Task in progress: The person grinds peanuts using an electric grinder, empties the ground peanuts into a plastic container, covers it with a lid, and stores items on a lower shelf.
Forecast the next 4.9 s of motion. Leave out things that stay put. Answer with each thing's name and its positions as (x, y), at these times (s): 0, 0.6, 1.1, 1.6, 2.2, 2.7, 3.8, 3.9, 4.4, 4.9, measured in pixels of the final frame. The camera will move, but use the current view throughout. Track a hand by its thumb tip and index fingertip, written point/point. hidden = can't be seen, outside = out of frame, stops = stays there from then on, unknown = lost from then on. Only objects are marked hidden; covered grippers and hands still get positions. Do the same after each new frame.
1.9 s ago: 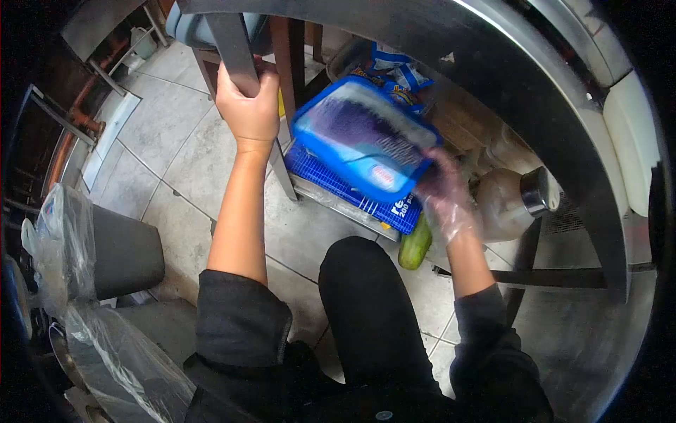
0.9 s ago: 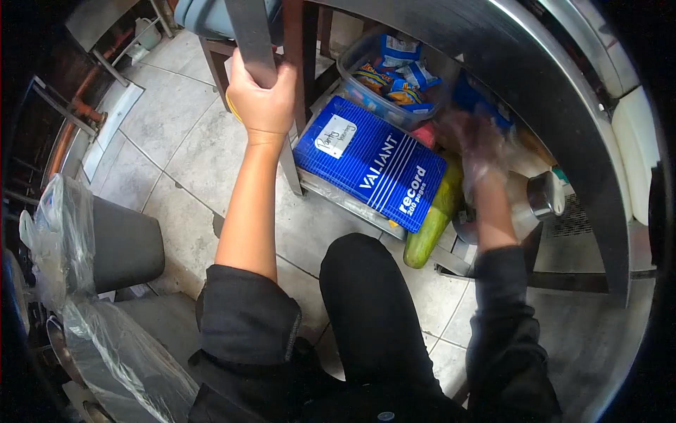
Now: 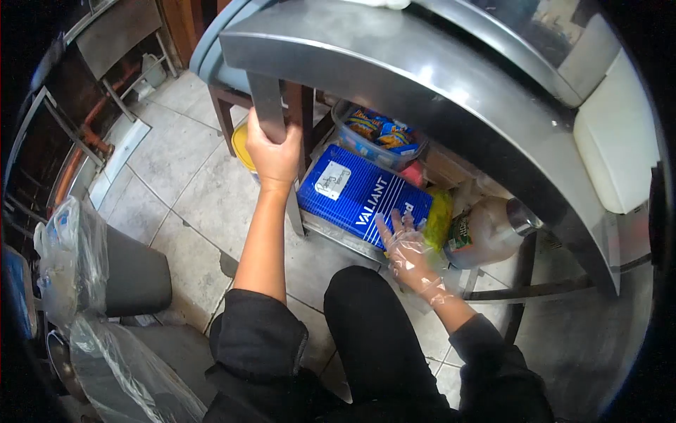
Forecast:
blue Valiant record book: (363, 197) (358, 178) (362, 170) (362, 164) (363, 193) stops
green papaya: (438, 220) (438, 220) (438, 220) (438, 220) (438, 220) (438, 220) (437, 239) (437, 240) (429, 242) (431, 239)
right hand: (397, 249)/(386, 217) (426, 210)/(408, 187) (421, 205)/(414, 183) (429, 198)/(420, 174) (407, 259)/(403, 236) (585, 292)/(590, 278) (433, 274)/(421, 262) (435, 276)/(421, 261) (416, 278)/(405, 276) (424, 240)/(425, 244)

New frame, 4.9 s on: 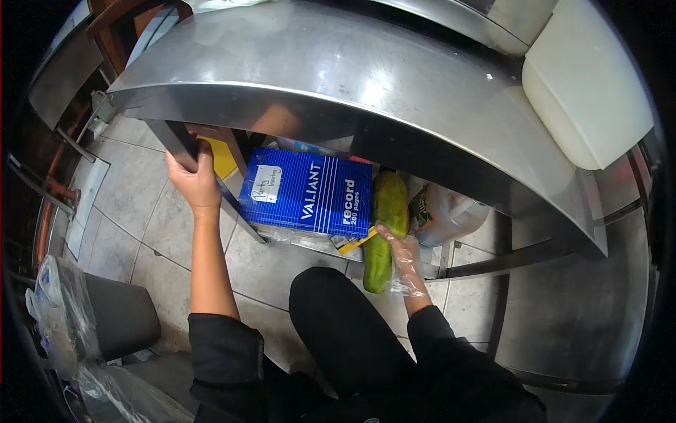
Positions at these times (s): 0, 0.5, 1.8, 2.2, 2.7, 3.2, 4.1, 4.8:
green papaya: (387, 225) (388, 227) (386, 240) (387, 237) (386, 238) (394, 239) (393, 212) (390, 218)
right hand: (380, 227)/(384, 231) (376, 249)/(400, 241) (388, 265)/(400, 258) (379, 240)/(397, 231) (381, 245)/(396, 235) (394, 278)/(386, 269) (397, 244)/(382, 234) (362, 280)/(361, 279)

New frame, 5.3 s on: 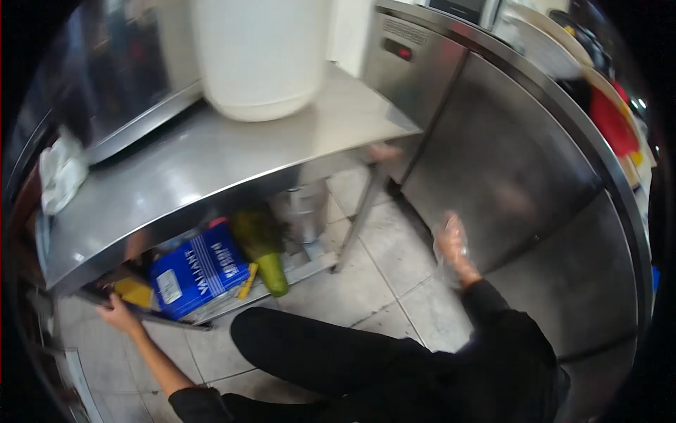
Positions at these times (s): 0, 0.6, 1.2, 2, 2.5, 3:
stainless steel fridge door: (499, 164) (495, 179) (438, 160) (466, 182) (501, 178) (501, 174)
left hand: (109, 288)/(108, 296) (103, 283)/(97, 283) stops
right hand: (441, 226)/(447, 215) (499, 245)/(520, 241) (385, 274)/(415, 233) (411, 288)/(430, 257) (481, 269)/(499, 254) (503, 250)/(511, 249)

